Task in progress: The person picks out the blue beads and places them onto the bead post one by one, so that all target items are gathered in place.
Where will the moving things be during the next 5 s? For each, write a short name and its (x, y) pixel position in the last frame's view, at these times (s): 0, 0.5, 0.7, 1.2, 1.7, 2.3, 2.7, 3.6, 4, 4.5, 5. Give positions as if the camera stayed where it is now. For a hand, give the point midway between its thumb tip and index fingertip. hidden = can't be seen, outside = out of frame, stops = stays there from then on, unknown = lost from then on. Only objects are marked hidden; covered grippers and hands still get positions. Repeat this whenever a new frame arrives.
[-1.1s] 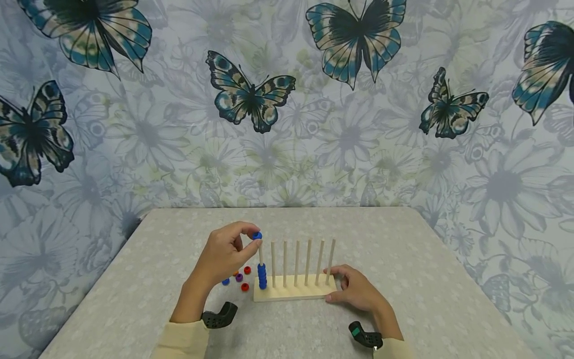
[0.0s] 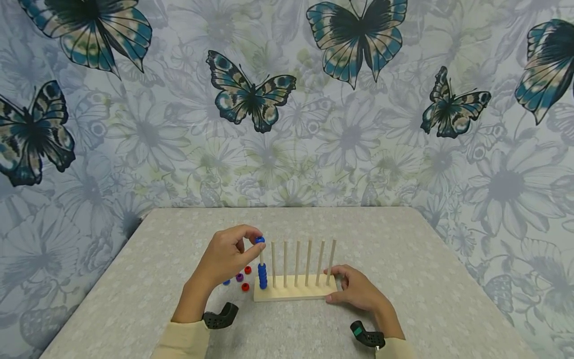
blue bead: (260, 240) (260, 241) (260, 243) (262, 263) stops
left hand: (256, 244) (257, 244) (257, 245) (257, 244) (248, 244) (234, 252) (225, 256) (224, 268) (224, 271) (225, 277) (225, 279)

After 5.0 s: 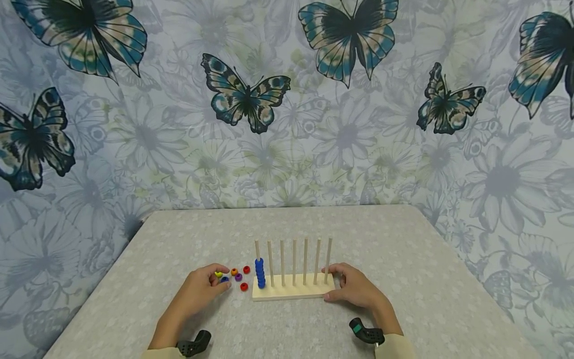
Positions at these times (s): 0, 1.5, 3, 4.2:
blue bead: (224, 280) (224, 280) (223, 279) (221, 269)

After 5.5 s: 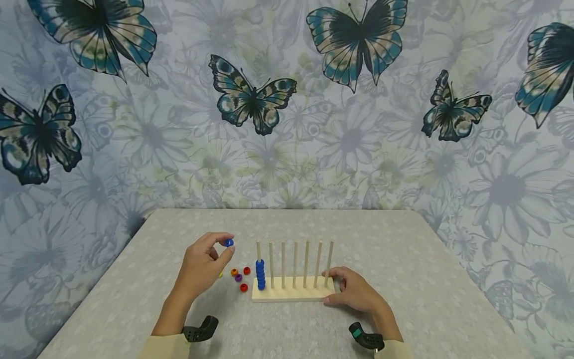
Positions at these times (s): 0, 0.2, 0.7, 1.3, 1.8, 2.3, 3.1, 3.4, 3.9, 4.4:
blue bead: (229, 243) (232, 240) (238, 234) (247, 232) (250, 236) (256, 239) (256, 241) (256, 242) (257, 244) (259, 258)
left hand: (227, 243) (231, 240) (236, 234) (246, 233) (250, 236) (255, 241) stops

